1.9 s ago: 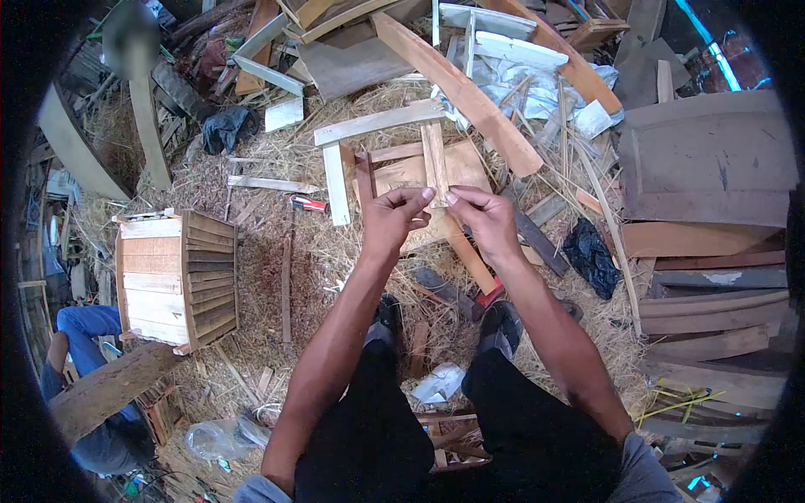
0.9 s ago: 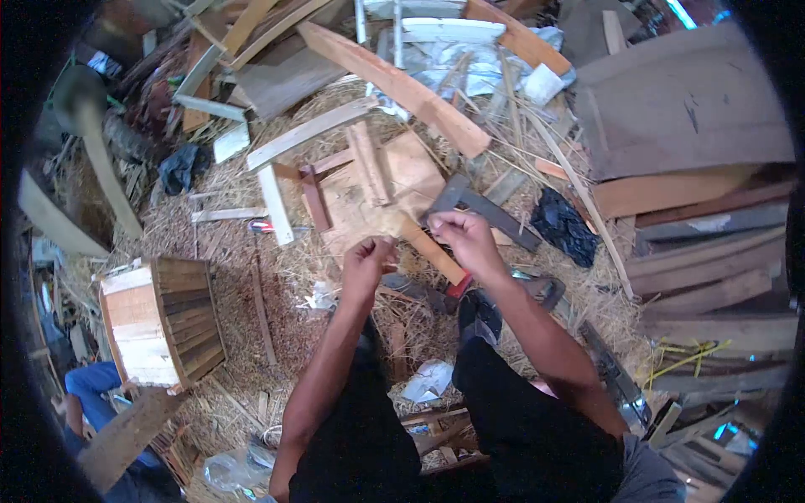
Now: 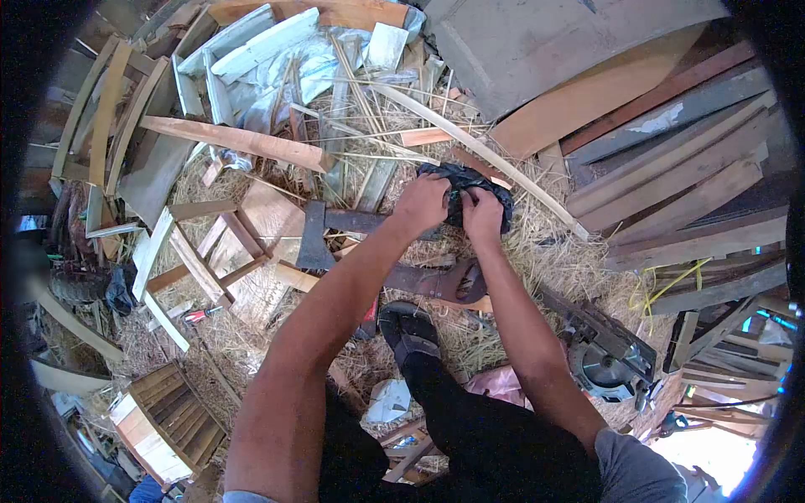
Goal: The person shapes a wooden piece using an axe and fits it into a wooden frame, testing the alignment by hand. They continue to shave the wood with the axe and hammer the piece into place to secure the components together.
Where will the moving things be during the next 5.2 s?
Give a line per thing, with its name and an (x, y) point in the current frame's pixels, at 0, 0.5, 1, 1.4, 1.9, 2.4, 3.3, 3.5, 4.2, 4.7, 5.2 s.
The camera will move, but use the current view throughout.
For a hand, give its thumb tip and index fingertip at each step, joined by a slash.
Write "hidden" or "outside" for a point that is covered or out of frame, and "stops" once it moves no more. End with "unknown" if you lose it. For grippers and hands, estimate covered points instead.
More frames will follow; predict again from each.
axe with dark handle: (335, 226) (335, 226) (335, 226) (335, 226) (335, 226) (335, 226) (335, 226) (335, 226) (335, 226) (325, 227) (252, 276)
left hand: (442, 201)/(445, 190) (384, 215)/(375, 205) (236, 312)/(233, 303) (195, 313)/(199, 305) (200, 309)/(203, 303) (207, 306)/(207, 302) stops
right hand: (466, 193)/(470, 192) (393, 212)/(395, 209) (272, 270)/(274, 259) (213, 285)/(218, 277) (214, 288)/(215, 276) (219, 288)/(221, 282) (224, 300)/(222, 269) (223, 300)/(223, 272) (341, 239)/(338, 208) (336, 230)/(347, 204) (225, 288)/(228, 278)

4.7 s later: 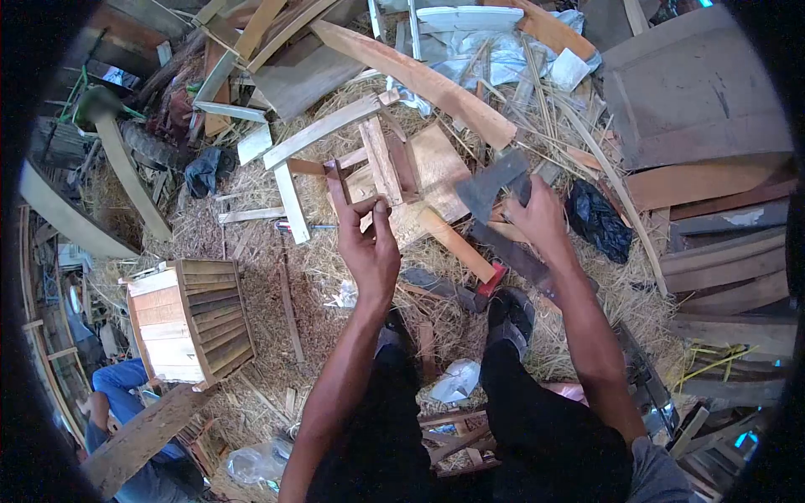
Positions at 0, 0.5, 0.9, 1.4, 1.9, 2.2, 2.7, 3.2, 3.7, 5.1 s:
small wooden frame with white slats: (342, 163) (341, 164) (340, 165) (342, 162) (351, 153) (355, 149) (342, 168) (340, 170) (348, 159) (339, 172)
axe with dark handle: (508, 191) (456, 197) (454, 203) (455, 205) (456, 207) (456, 207) (466, 205) stops
right hand: (513, 199)/(528, 182) (405, 198)/(413, 190) (399, 205)/(409, 199) (400, 204)/(396, 192) (399, 212)/(400, 195) (398, 219)/(402, 199) (407, 217)/(405, 201) stops

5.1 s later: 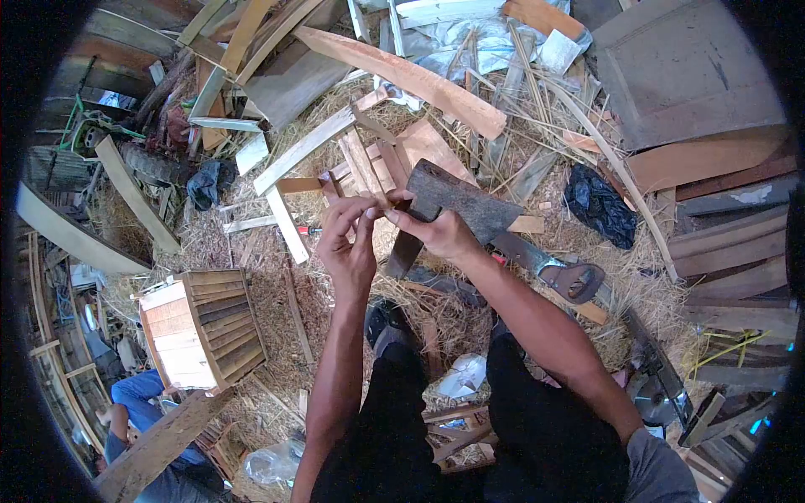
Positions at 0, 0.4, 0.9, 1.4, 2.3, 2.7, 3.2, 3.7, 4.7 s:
axe with dark handle: (441, 207) (445, 210) (442, 211) (443, 212) (443, 214) (443, 212) (443, 211) (447, 210) (450, 183)
left hand: (370, 210)/(370, 201) (373, 207)/(374, 199) (372, 207)/(373, 200) (373, 206)/(374, 199) (377, 208)/(375, 202) (377, 207)/(375, 204) (380, 206)/(377, 202) stops
right hand: (391, 216)/(388, 205) (393, 212)/(392, 198) (391, 215)/(393, 197) (392, 214)/(393, 197) (391, 217)/(391, 201) (391, 216)/(392, 200) (392, 217)/(392, 200) (394, 214)/(395, 194) (420, 199)/(443, 198)

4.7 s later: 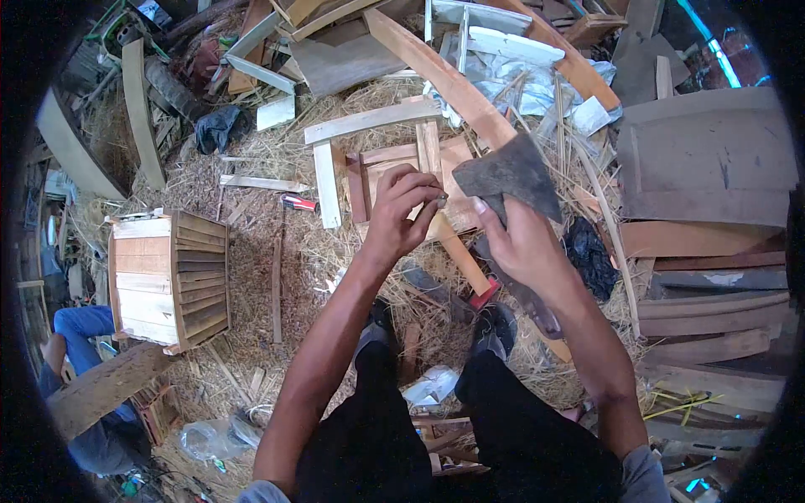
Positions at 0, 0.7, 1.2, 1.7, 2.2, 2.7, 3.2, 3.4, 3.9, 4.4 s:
small wooden frame with white slats: (375, 161) (374, 161) (376, 158) (376, 158) (382, 164) (401, 188) (401, 235) (408, 233) (416, 233) (417, 232)
axe with dark handle: (506, 201) (495, 210) (487, 212) (512, 214) (522, 218) (485, 177) (488, 193) stops
left hand: (436, 202)/(439, 194) (437, 205)/(439, 197) (438, 201)/(441, 191) (435, 213)/(443, 191) (444, 202)/(454, 172) (459, 157)/(457, 127) (456, 189)/(452, 158) (453, 188)/(457, 160) (465, 187)/(465, 162) (466, 188)/(468, 164)
right hand: (481, 207)/(491, 212) (477, 218)/(484, 207) (473, 218)/(474, 201) (488, 220)/(497, 229) (481, 218)/(496, 218) (431, 176)/(450, 160) (443, 193)/(458, 175) (448, 191)/(461, 177) (453, 191)/(470, 176) (452, 190)/(468, 177)

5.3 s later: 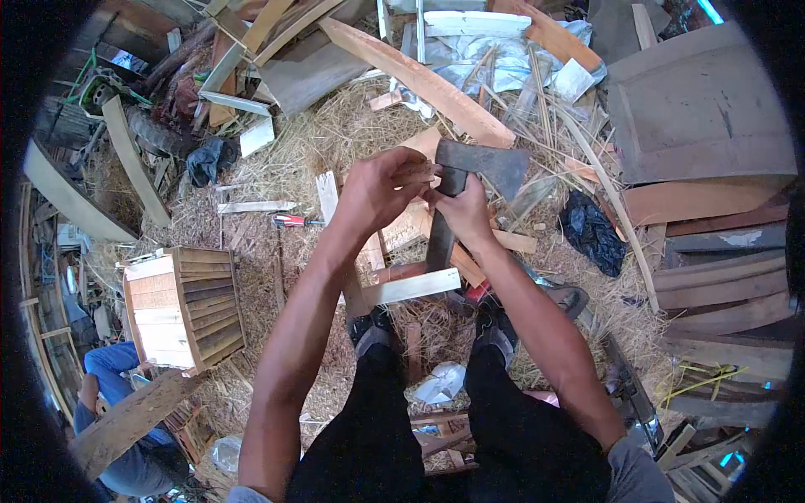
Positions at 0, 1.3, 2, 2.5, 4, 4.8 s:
small wooden frame with white slats: (381, 236) (381, 242) (382, 244) (381, 242) (383, 244) (343, 272)
axe with dark handle: (464, 179) (465, 164) (467, 159) (478, 168) (459, 161) (456, 205)
left hand: (425, 182)/(421, 163) (420, 189)/(418, 169) (420, 190)/(420, 168) (424, 184)/(420, 162) (418, 172)/(419, 166) (382, 248)/(388, 203)
right hand: (420, 185)/(433, 172) (448, 179)/(461, 172) (444, 175)/(460, 172) (449, 172)/(467, 179) (441, 176)/(466, 177) (398, 235)/(404, 201)

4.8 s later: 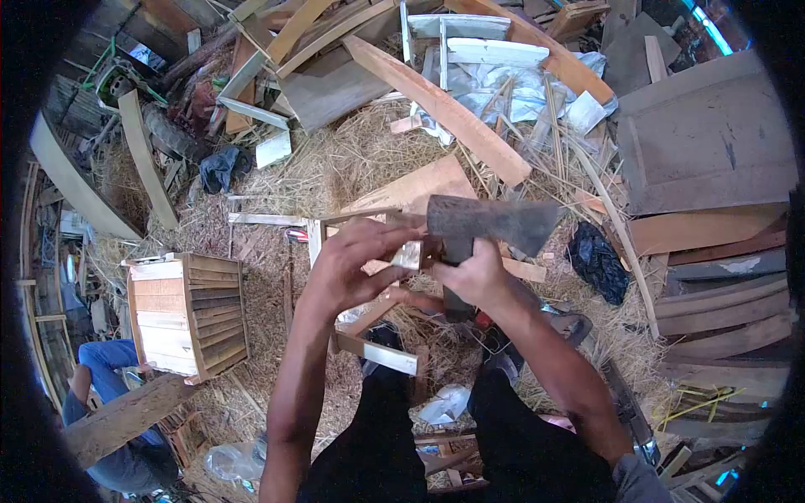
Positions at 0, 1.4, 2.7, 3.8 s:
small wooden frame with white slats: (371, 296) (372, 219) (370, 211) (355, 214)
axe with dark handle: (478, 235) (456, 232) (460, 226) (490, 238)
left hand: (409, 274)/(419, 232) (405, 229)/(410, 224) (410, 221)/(418, 222) (414, 218)/(425, 228)
right hand: (421, 261)/(428, 229) (416, 254)/(423, 233) (414, 248)/(425, 229) (437, 244)/(466, 244)

